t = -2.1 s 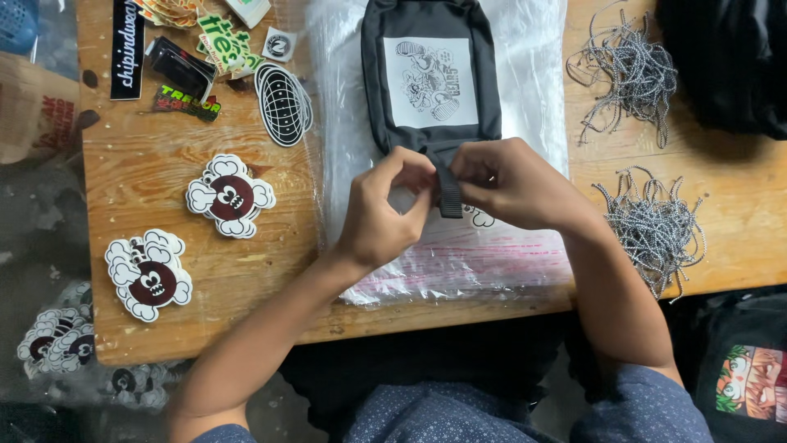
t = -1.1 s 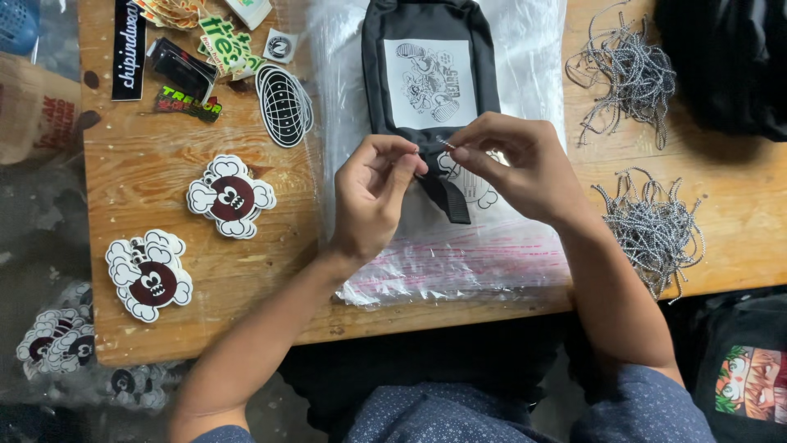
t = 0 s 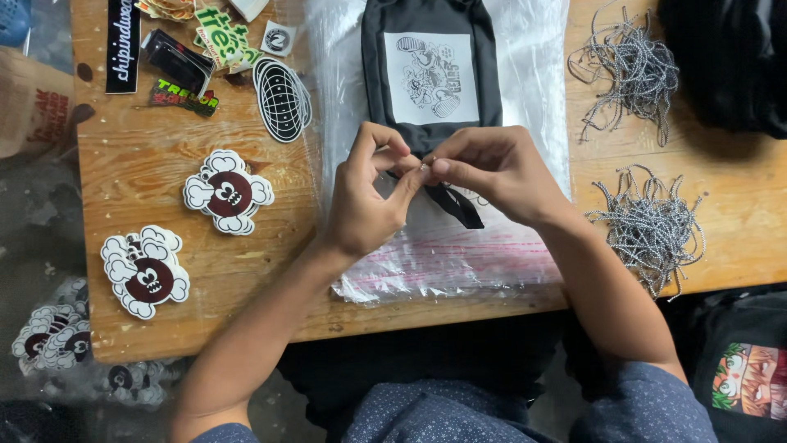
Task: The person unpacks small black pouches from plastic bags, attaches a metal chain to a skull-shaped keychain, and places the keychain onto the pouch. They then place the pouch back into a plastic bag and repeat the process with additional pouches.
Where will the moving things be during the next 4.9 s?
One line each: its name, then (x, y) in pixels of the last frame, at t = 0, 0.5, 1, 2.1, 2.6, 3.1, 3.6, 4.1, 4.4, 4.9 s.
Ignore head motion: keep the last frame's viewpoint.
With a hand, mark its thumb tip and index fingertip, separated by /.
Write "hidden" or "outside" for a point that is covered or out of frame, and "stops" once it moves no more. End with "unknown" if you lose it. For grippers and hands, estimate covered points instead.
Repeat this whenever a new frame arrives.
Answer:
black-and-white tag cord: (425, 165) (434, 176) (434, 183) (440, 174) (426, 167) stops
left hand: (430, 165)/(403, 153) (420, 170)/(420, 157) (430, 172)/(447, 158) (435, 170)/(440, 171) (422, 167)/(430, 171) (423, 166)/(427, 174) (417, 161)/(425, 167) (426, 161)/(429, 164) (426, 164)/(427, 168) (419, 166)/(418, 172)
right hand: (429, 168)/(424, 168) (440, 172)/(441, 169) (438, 162)/(438, 168) (446, 172)/(442, 179) (430, 163)/(429, 164) (440, 169)/(433, 170) (434, 163)/(430, 167) (444, 161)/(443, 151) (440, 166)/(442, 159) (448, 167)/(447, 158)

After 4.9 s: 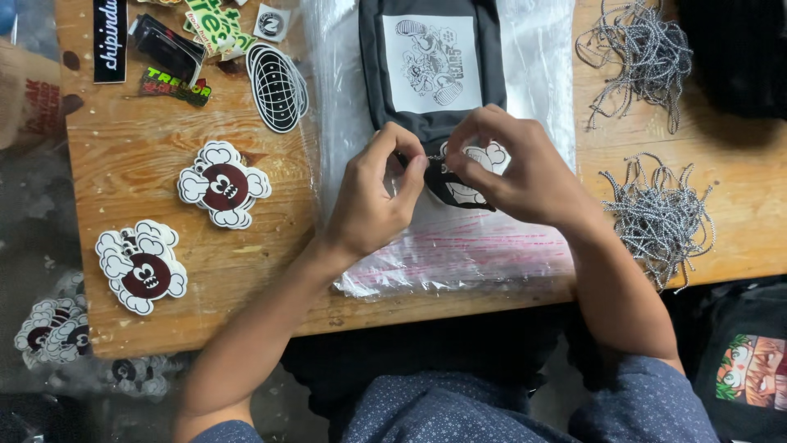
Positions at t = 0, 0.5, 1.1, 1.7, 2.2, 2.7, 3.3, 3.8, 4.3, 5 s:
black pouch with cartoon print: (432, 68) (433, 68) (429, 66) (428, 61) (445, 53) (507, 127) (594, 280) (542, 309) (537, 283) (480, 119)
skull and crossbones tag: (475, 171) (479, 168) (467, 94) (432, 71) (449, 63) (537, 148) (601, 281) (557, 309) (548, 276) (482, 119)
black-and-white tag cord: (435, 156) (436, 154) (438, 151) (428, 137) (455, 138) (572, 297) (650, 384) (629, 411) (614, 372) (506, 188)
clear plastic bag: (443, 132) (443, 132) (443, 132) (443, 132) (443, 132) (443, 132) (448, 129) (465, 143) (466, 137) (486, 160)
left hand: (421, 157)/(421, 164) (492, 234)/(441, 205) (439, 221)/(425, 229) (407, 174)/(390, 159) (423, 71)/(399, 84) (555, 218)/(526, 190) (417, 232)/(409, 200) (449, 213)/(450, 217) (459, 214)/(448, 234) (561, 301)/(558, 298)
right hand: (452, 158)/(451, 149) (472, 173)/(482, 143) (473, 94)/(477, 99) (474, 73)/(497, 44) (509, 42)/(529, 25) (589, 223)/(585, 166) (645, 341)/(653, 295) (604, 360)/(606, 315) (579, 325)/(589, 294) (508, 182)/(500, 196)

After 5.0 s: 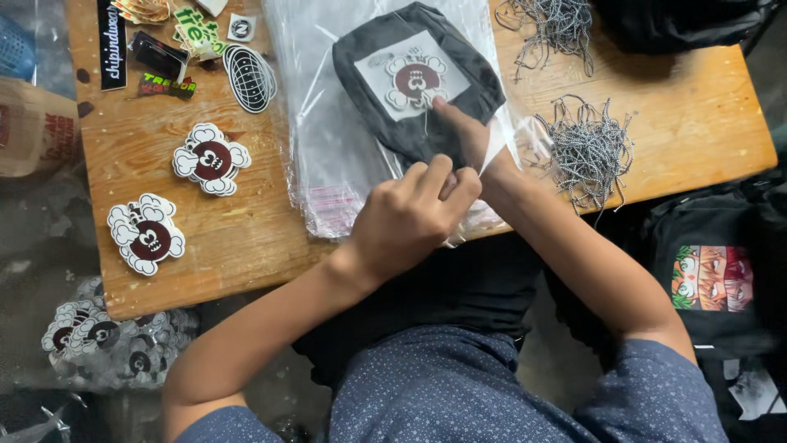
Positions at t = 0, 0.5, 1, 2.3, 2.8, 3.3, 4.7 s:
black pouch with cartoon print: (416, 82) (407, 75) (408, 57) stops
skull and crossbones tag: (416, 81) (407, 81) (405, 62) stops
black-and-white tag cord: (427, 121) (414, 125) (418, 103) stops
black sticker with green and red lettering: (167, 86) (167, 86) (167, 86) (158, 80) (131, 79) (419, 162) hidden
left hand: (448, 171)/(455, 178) (367, 229)/(358, 184) (325, 219)/(321, 194) (119, 106)/(117, 117) (115, 91)/(138, 103) (387, 144)/(396, 147) (414, 149)/(420, 145)
right hand: (425, 113)/(429, 134) (423, 103)/(430, 108) (421, 134)/(432, 118) (182, 64)/(178, 65) (174, 65)/(146, 75) (442, 169)/(443, 148) (409, 99)/(434, 69)

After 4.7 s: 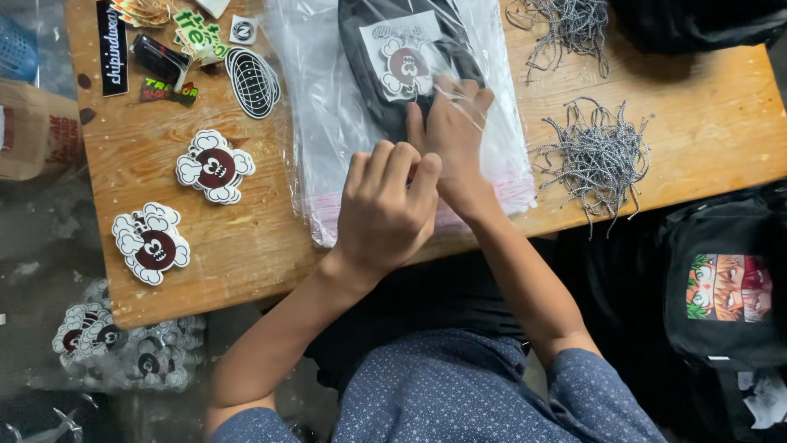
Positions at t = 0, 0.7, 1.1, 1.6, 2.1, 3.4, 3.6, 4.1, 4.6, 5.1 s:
black pouch with cartoon print: (408, 59) (408, 59) (408, 59) (423, 100) (419, 99) (413, 107) (413, 105) (404, 95) (474, 44) (330, 200)
skull and crossbones tag: (407, 66) (407, 66) (407, 66) (419, 110) (415, 111) (392, 116) (392, 116) (392, 116) hidden hidden
clear plastic bag: (403, 89) (403, 93) (401, 98) (406, 128) (398, 89) (397, 89) (398, 90) (395, 85) (468, 38) (352, 155)
black sticker with green and red lettering: hidden (447, 63) (447, 63) (451, 121) (450, 119) hidden hidden hidden hidden hidden
left hand: (417, 168)/(424, 164) (355, 244)/(383, 198) (351, 251)/(379, 202) (346, 263)/(362, 233) (325, 213)/(350, 195) (295, 160)/(300, 170) (293, 158)/(297, 167) (288, 151)/(288, 160) (281, 64)/(242, 33) (203, 238)/(194, 216)
right hand: (412, 107)/(438, 75) (518, 215)/(516, 194) (524, 186)/(521, 190) (503, 233)/(508, 201) (503, 172)/(475, 175) (473, 135)/(484, 128) (413, 195)/(402, 177) (415, 180)/(388, 155) (572, 16)/(576, 16) (421, 178)/(387, 151)

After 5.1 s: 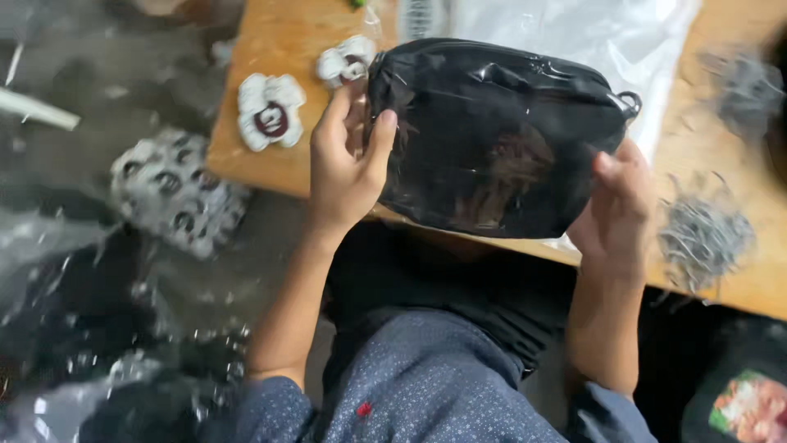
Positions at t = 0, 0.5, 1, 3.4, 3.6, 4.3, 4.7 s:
black pouch with cartoon print: (494, 138) (125, 411) outside hidden hidden hidden hidden
clear plastic bag: (498, 117) (75, 401) outside hidden hidden hidden hidden
black pouch with Shanks print: hidden hidden hidden outside outside (553, 36) (529, 52)
left hand: (388, 112)/(384, 91) outside outside outside outside (509, 13)/(531, 31) (511, 13)/(542, 18)
right hand: (607, 152)/(579, 116) (139, 342)/(124, 322) outside outside outside (481, 134)/(504, 48) (537, 60)/outside

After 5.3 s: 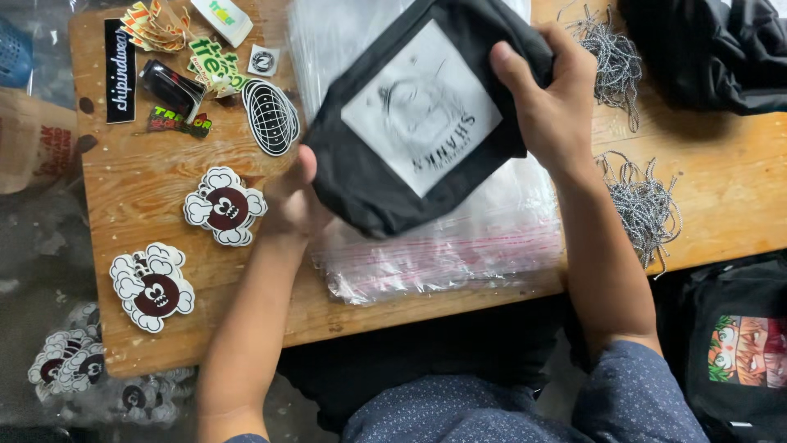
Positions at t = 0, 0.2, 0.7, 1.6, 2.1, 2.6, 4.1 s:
black pouch with Shanks print: (422, 113) (411, 92) (402, 99) (415, 130) (406, 170) stops
left hand: (320, 146)/(376, 119) (360, 150)/(358, 116) (349, 160)/(343, 114) (345, 124)/(316, 99) (378, 132)/(359, 79) (390, 151)/(399, 130) (368, 206)/(362, 215)
right hand: (489, 59)/(505, 69) (503, 56)/(525, 43) (377, 232)/(359, 146) (508, 78)/(521, 93) (580, 60)/(599, 64) (572, 14)/(564, 19) outside

